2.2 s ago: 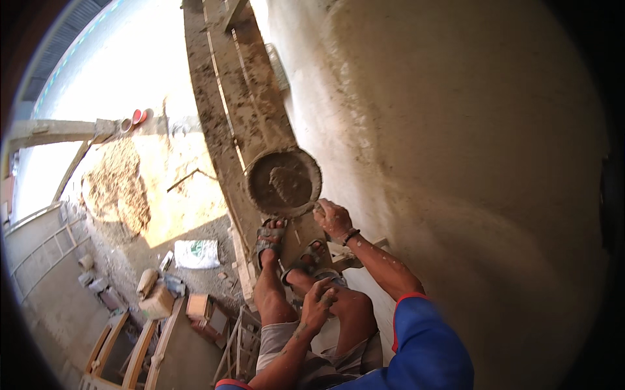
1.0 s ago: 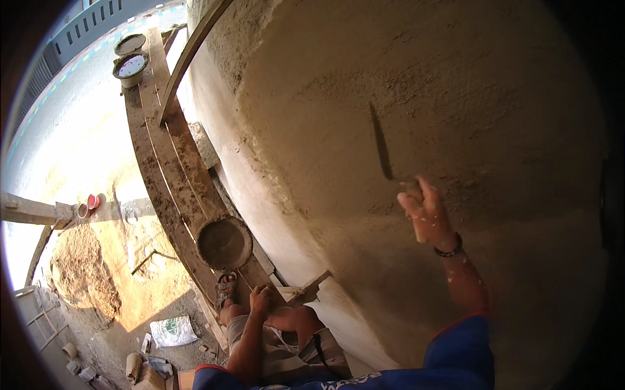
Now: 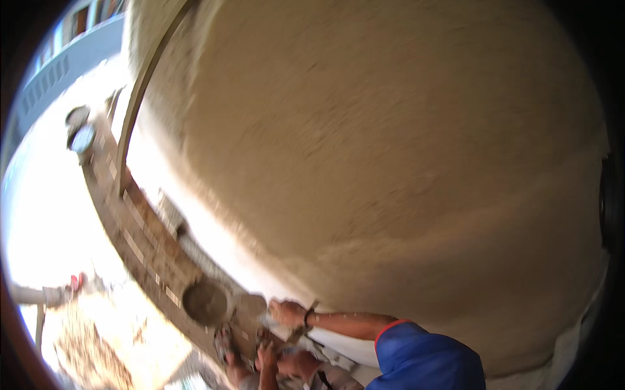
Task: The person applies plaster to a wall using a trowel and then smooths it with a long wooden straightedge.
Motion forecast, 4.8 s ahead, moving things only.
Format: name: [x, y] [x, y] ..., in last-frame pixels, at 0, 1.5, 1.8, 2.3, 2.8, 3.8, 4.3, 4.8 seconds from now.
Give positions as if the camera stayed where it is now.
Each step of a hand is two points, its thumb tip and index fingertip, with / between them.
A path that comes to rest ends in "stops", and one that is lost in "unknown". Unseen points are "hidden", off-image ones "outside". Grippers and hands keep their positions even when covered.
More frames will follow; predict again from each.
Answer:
metal trowel with wooden handle: [261, 307] [256, 282] [353, 205] [528, 134] hidden [261, 332] [215, 291] [215, 291]
left hand: [275, 344]/[274, 339] [258, 340]/[255, 332] [234, 336]/[228, 326] [200, 347]/[193, 336] [202, 379]/[194, 370] outside outside [177, 383]/[173, 379]
right hand: [278, 314]/[280, 311] [297, 308]/[296, 291] [470, 266]/[477, 234] unknown

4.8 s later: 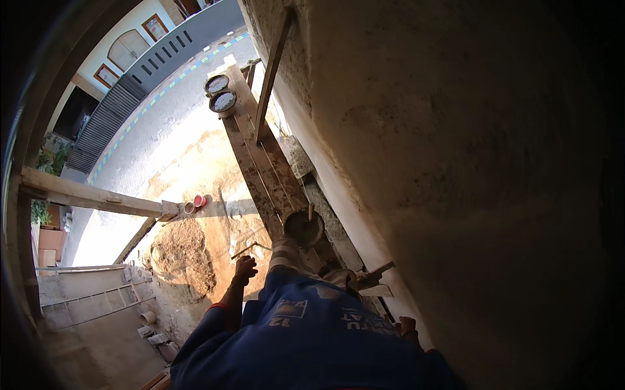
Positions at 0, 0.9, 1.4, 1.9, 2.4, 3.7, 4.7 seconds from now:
long wooden straightedge: [270, 78] [282, 69] [283, 67] [274, 75] [304, 146] [377, 202] [377, 161]
left hand: [254, 257]/[253, 257] [283, 53]/[274, 42] [293, 38]/[285, 30] [256, 45]/[257, 35] [255, 68]/[279, 62] [345, 155]/[346, 160] [337, 104]/[338, 111]
right hand: [399, 317]/[400, 321] [342, 290]/[344, 288] [327, 275]/[331, 275] [324, 189]/[327, 192] [353, 236]/[353, 232] [409, 257]/[410, 252] [422, 244]/[423, 236]

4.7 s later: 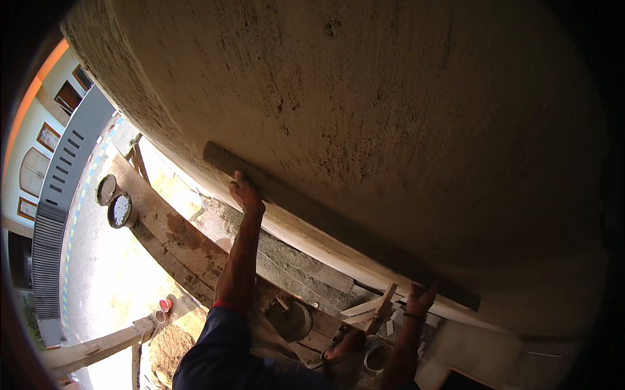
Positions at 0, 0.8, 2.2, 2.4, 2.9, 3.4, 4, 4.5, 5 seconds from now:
long wooden straightedge: [337, 227] [367, 231] [429, 177] [429, 131] [396, 236] [343, 337] outside outside outside
left hand: [235, 170]/[243, 177] [230, 147]/[238, 158] [134, 26]/[143, 34] [119, 13]/[121, 21] [95, 81]/[108, 84] [110, 254]/[125, 244] outside unknown
right hand: [438, 282]/[434, 271] [456, 288]/[452, 277] [544, 270]/[531, 262] [593, 233]/[575, 231] [535, 319]/[523, 318] [459, 353]/[458, 350] [415, 383]/[402, 378] outside outside

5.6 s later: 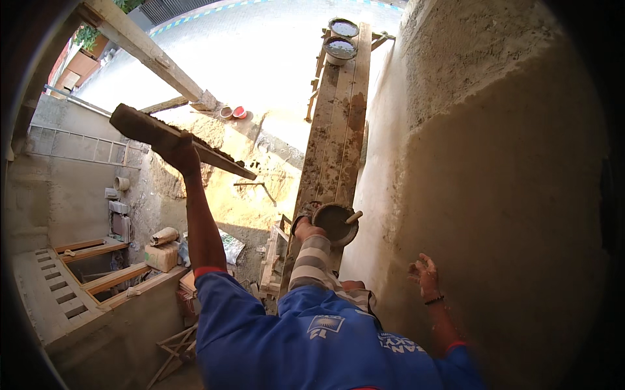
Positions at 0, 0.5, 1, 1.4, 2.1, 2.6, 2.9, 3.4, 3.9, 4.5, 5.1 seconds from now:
long wooden straightedge: [198, 151] [176, 139] [160, 150] [207, 211] [401, 275] [477, 312] [493, 314] [501, 315] [562, 320] [528, 330] hidden
left hand: [189, 128]/[166, 128] [170, 120]/[150, 113] [148, 144]/[127, 131] [43, 227]/[28, 158] [480, 177]/[502, 155] [507, 209]/[501, 209] [532, 202]/[522, 204] [534, 221]/[523, 213] unknown
right hand: [418, 267]/[421, 260] [411, 273]/[410, 268] [407, 284]/[408, 286] [393, 293]/[394, 286] [382, 337]/[387, 336] outside outside outside outside outside unknown

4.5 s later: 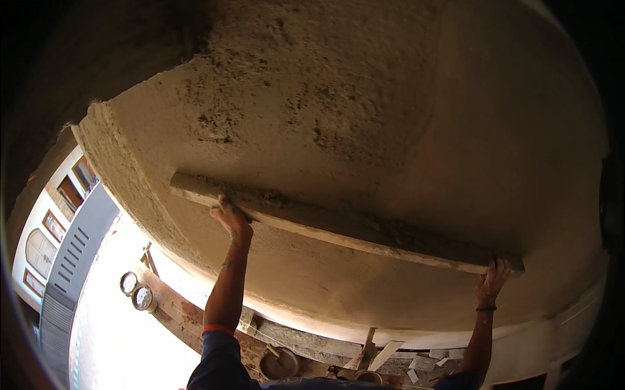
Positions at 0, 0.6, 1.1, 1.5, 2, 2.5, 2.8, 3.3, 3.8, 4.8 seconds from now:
long wooden straightedge: [342, 229] [317, 143] [330, 209] [329, 241] [334, 150] [339, 193] [349, 131] [354, 70] [345, 174] [297, 302]
left hand: [221, 193]/[226, 202] [140, 107]/[148, 110] [175, 153]/[183, 162] [200, 194]/[205, 196] [138, 123]/[143, 125] [191, 146]/[199, 155] [152, 102]/[162, 107] [150, 98]/[146, 99] [179, 127]/[187, 138] [191, 311]/[170, 301]
right hand: [484, 272]/[491, 258] [473, 202]/[488, 178] [449, 259]/[459, 240] [444, 287]/[451, 273] [457, 194]/[459, 166] [491, 251]/[502, 236] [511, 191]/[522, 169] [511, 125]/[523, 94] [494, 229]/[503, 207] [467, 270]/[467, 245]

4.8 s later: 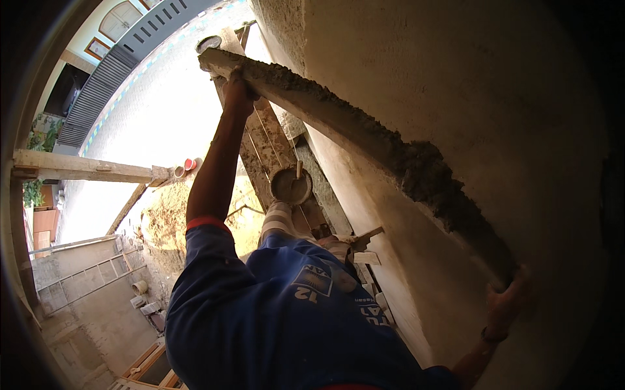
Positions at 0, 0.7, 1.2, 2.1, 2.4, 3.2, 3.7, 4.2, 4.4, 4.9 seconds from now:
long wooden straightedge: [376, 144] [296, 166] [197, 163] [296, 162] [350, 146] [504, 166] [561, 124] [567, 128] [580, 132] hidden
left hand: [260, 84]/[244, 66] [202, 154]/[208, 155] [199, 186]/[200, 174] [267, 139]/[271, 143] [302, 115]/[305, 112] [534, 172]/[524, 147] unknown
right hand: [494, 285]/[518, 270] [500, 231]/[510, 203] [182, 152]/[177, 146] [494, 272]/[505, 235] [487, 301]/[511, 284] [487, 328]/[500, 334] [506, 321]/[516, 330] [511, 329]/[519, 343] [518, 338]/[522, 348] [535, 360]/[541, 370]

